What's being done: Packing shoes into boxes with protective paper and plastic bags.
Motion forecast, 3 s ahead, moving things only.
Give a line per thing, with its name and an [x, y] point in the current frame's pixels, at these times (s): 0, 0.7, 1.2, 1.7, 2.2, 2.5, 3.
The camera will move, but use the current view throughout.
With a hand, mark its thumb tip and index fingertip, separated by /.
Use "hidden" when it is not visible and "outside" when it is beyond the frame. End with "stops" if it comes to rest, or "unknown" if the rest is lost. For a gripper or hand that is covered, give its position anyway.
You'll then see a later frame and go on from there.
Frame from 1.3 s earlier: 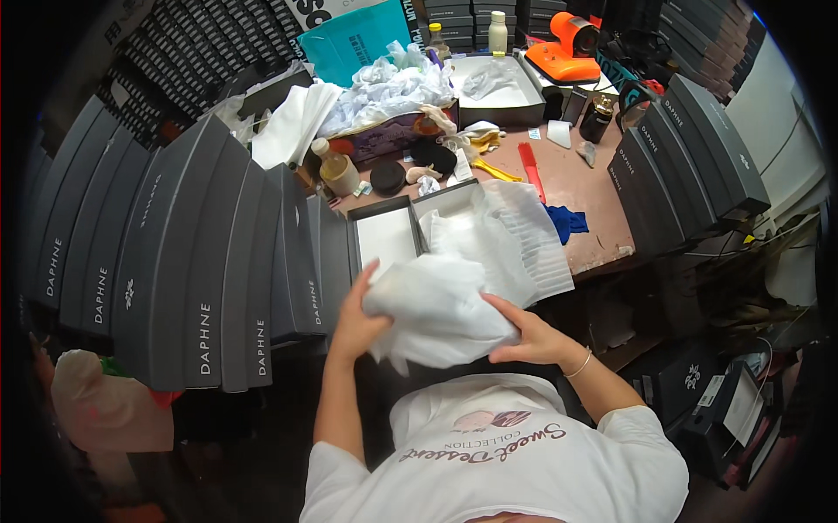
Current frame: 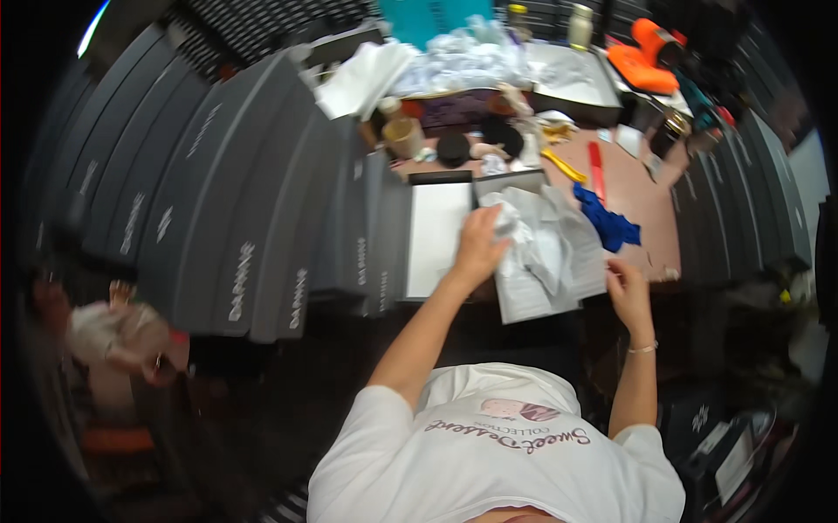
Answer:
small red snack packet: hidden [178, 356] [173, 361] [447, 348] [478, 361] [474, 350] [469, 323]
left hand: [505, 238]/[498, 215] [173, 372]/[180, 338] [185, 370]/[180, 351] [442, 349]/[432, 285] [473, 338]/[472, 342] [469, 323]/[476, 332] [455, 302]/[466, 309]
right hand: [611, 276]/[610, 266] [529, 289]/[524, 280] [519, 306]/[516, 293] [466, 337]/[458, 326] [480, 347]/[488, 341] [476, 337]/[487, 335] [468, 339]/[479, 334]

